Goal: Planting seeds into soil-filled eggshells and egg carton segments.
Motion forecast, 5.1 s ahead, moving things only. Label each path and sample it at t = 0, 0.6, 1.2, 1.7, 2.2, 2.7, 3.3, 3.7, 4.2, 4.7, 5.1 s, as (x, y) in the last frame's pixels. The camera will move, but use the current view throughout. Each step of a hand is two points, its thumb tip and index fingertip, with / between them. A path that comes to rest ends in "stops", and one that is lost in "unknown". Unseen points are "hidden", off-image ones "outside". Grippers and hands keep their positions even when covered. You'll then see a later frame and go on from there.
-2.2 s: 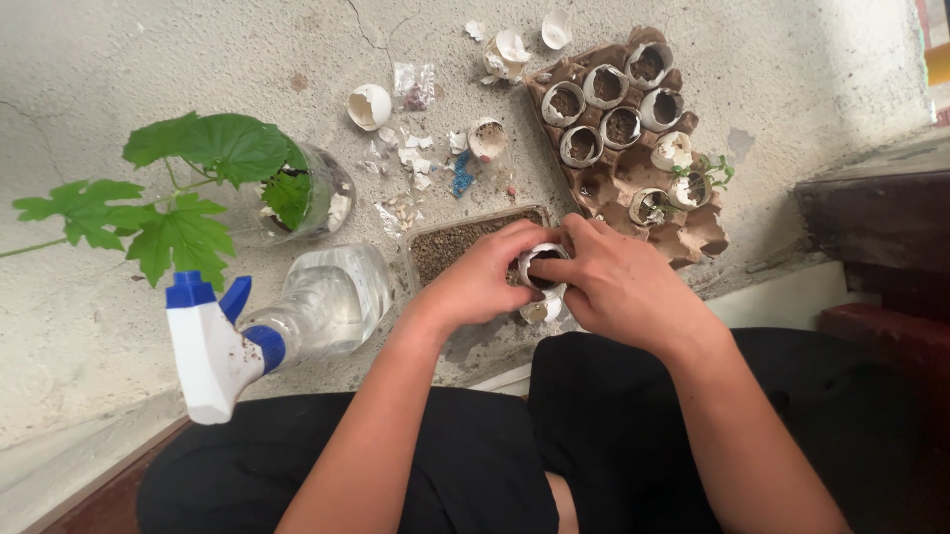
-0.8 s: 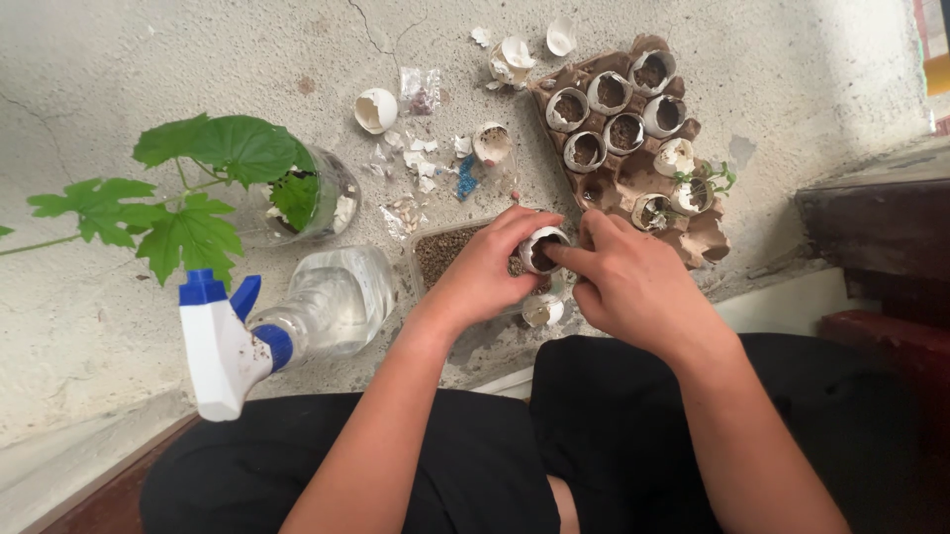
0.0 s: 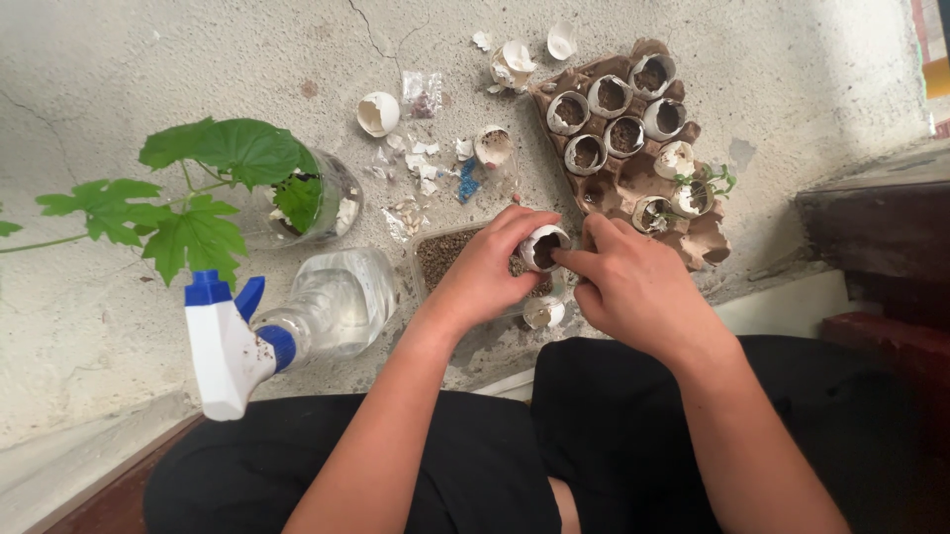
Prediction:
soil-filled eggshell: (545, 248) (547, 245) (589, 194) (599, 184) (583, 189) (583, 189) (601, 191) stops
left hand: (541, 282)/(558, 219) (547, 279)/(560, 216) (601, 220)/(602, 168) (604, 208)/(614, 157) (576, 214)/(573, 166) (474, 269)/(467, 236) (507, 256)/(504, 224) (435, 231)/(439, 202) (449, 236)/(440, 218) stops
right hand: (585, 285)/(557, 259) (582, 288)/(545, 255) (715, 173)/(698, 147) (709, 152)/(700, 126) (680, 161)/(673, 137) (570, 203)/(598, 164) (591, 209)/(615, 172) (511, 280)/(511, 257) (515, 275)/(508, 239) (538, 240)/(545, 205) (535, 201)/(535, 206)

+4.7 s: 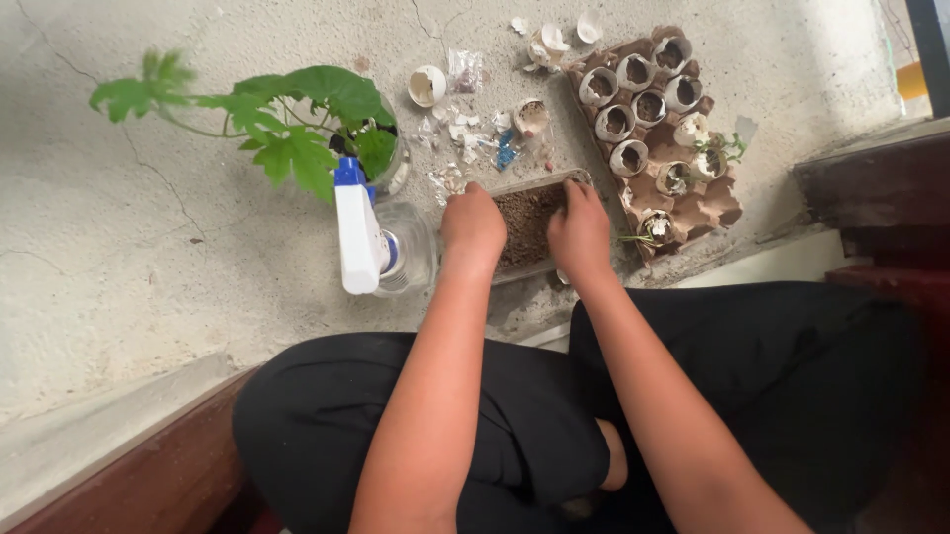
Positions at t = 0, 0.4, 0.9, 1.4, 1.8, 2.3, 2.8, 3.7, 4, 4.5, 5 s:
left hand: (483, 210)/(471, 198) (481, 211)/(470, 196) (483, 209)/(471, 197) (483, 210)/(475, 197) (535, 175)/(542, 157) (582, 185)/(591, 164) (581, 188)/(591, 164) (582, 187)/(592, 164) (582, 186)/(590, 165) (583, 187)/(590, 164) (620, 192)/(612, 159)
right hand: (561, 212)/(567, 181) (549, 188)/(548, 193) (518, 201)/(520, 202) (538, 181)/(528, 191) (578, 154)/(589, 185) (683, 102)/(676, 137) (691, 97)/(678, 135) stops

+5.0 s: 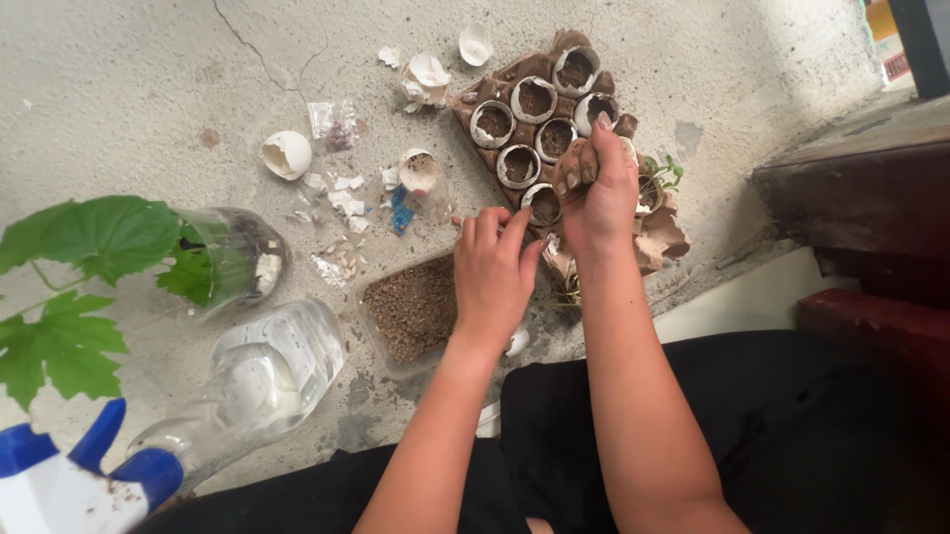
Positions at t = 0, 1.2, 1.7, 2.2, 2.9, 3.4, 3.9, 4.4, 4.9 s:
clear spray bottle with white and blue trigger: (218, 411) (218, 411) (218, 411) (218, 411) (218, 411) (325, 362) (465, 315) (473, 317) (486, 321)
left hand: (542, 247)/(527, 210) (374, 207)/(381, 219) (375, 195)/(383, 211) (386, 270)/(385, 264) (222, 418)/(200, 401) (335, 432)/(238, 338) (477, 340)/(468, 279) (492, 357)/(464, 284) (508, 351)/(475, 286)
right hand: (605, 121)/(599, 169) (599, 123)/(592, 171) (602, 123)/(600, 175) (450, 282)/(453, 275) (274, 423)/(259, 291) (251, 336)/(306, 282) (499, 224)/(499, 233) (498, 251)/(504, 256) (495, 247)/(507, 251)

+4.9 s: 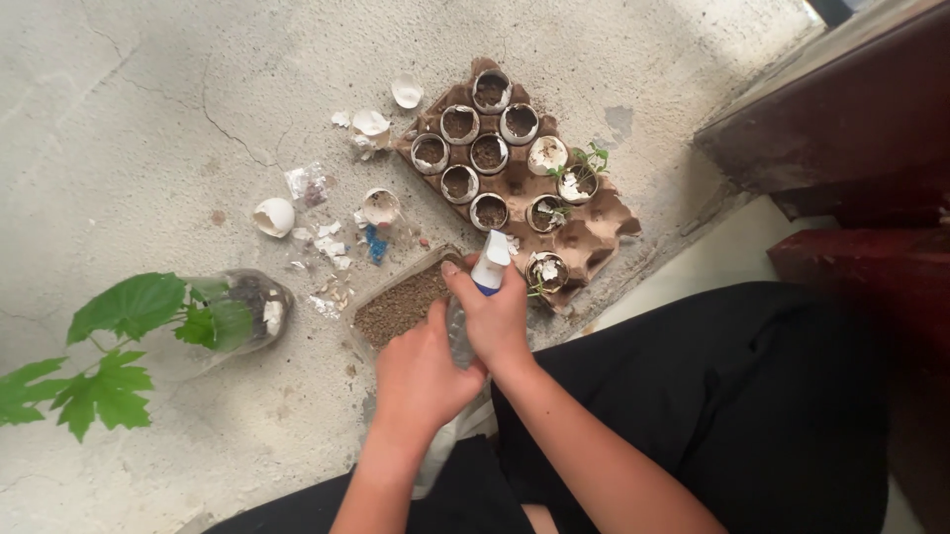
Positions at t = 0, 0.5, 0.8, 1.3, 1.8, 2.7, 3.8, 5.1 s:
left hand: (479, 359)/(444, 303) (491, 347)/(457, 317) (488, 347)/(455, 321) (487, 343)/(457, 321) (487, 345)/(460, 311) (487, 345)/(453, 306) (486, 349)/(457, 320) (486, 344)/(457, 319)
right hand: (450, 266)/(466, 268) (456, 262)/(469, 270) (456, 262)/(472, 281) (456, 263)/(471, 287) (456, 264)/(475, 276) (453, 264)/(473, 286) (457, 264)/(471, 281) (454, 260)/(476, 269)

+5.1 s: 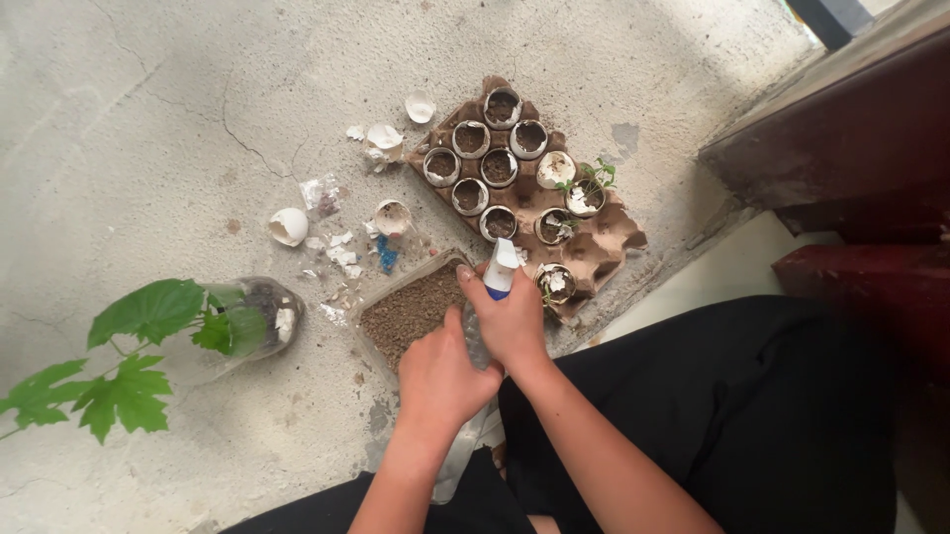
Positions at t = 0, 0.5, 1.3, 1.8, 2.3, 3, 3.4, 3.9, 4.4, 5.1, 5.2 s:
clear spray bottle with white and blue trigger: (475, 343) (476, 343) (476, 346) (333, 400) (201, 451) (207, 477) stops
left hand: (492, 353)/(464, 328) (492, 360)/(462, 324) (490, 360)/(461, 325) (382, 405)/(338, 366) (243, 410)/(223, 400) (354, 450)/(345, 431) (387, 301)/(378, 287) (380, 315)/(368, 278) (383, 322)/(381, 305) (368, 308)/(354, 287) (365, 305)/(349, 287)
right hand: (461, 271)/(482, 280) (459, 273)/(477, 286) (463, 272)/(483, 298) (243, 400)/(288, 319) (103, 516)/(122, 416) (264, 405)/(239, 370) (447, 310)/(446, 299) (449, 296)/(449, 288) (459, 309)/(460, 295) (406, 285)/(411, 267) (357, 249)/(365, 223)

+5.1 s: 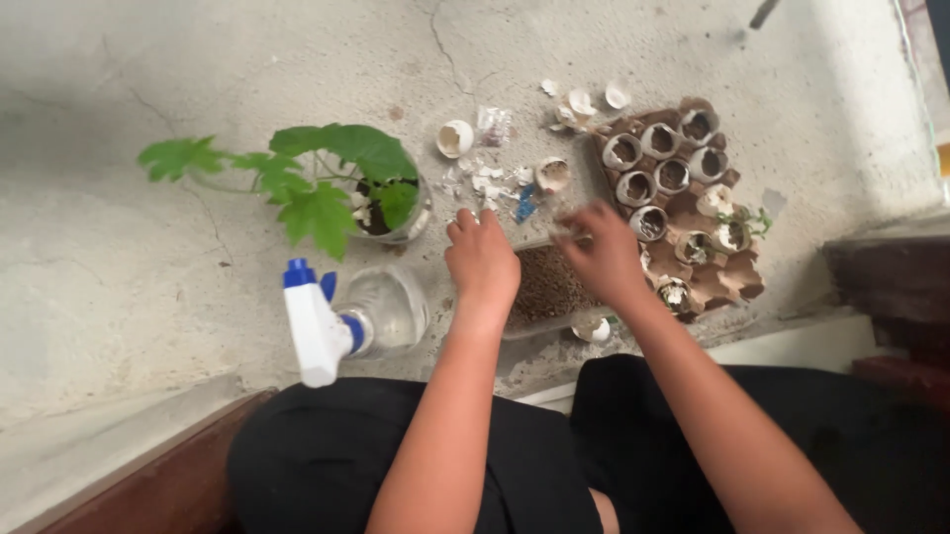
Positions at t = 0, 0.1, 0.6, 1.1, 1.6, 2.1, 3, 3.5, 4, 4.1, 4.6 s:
empty white eggshell: (454, 138) (454, 138) (482, 141) (578, 215) (610, 240) (612, 250) (611, 257) stops
left hand: (496, 245)/(490, 220) (492, 241)/(482, 219) (498, 226)/(471, 194) (585, 239)/(568, 180) (608, 267)/(606, 210) (602, 276)/(608, 220) (612, 280)/(609, 227) (610, 282)/(610, 231) stops
right hand: (554, 238)/(562, 224) (520, 186)/(537, 166) (489, 137)/(485, 124) (624, 202)/(613, 191) (630, 231)/(610, 223) (606, 253)/(606, 233) (606, 255)/(611, 243) stops

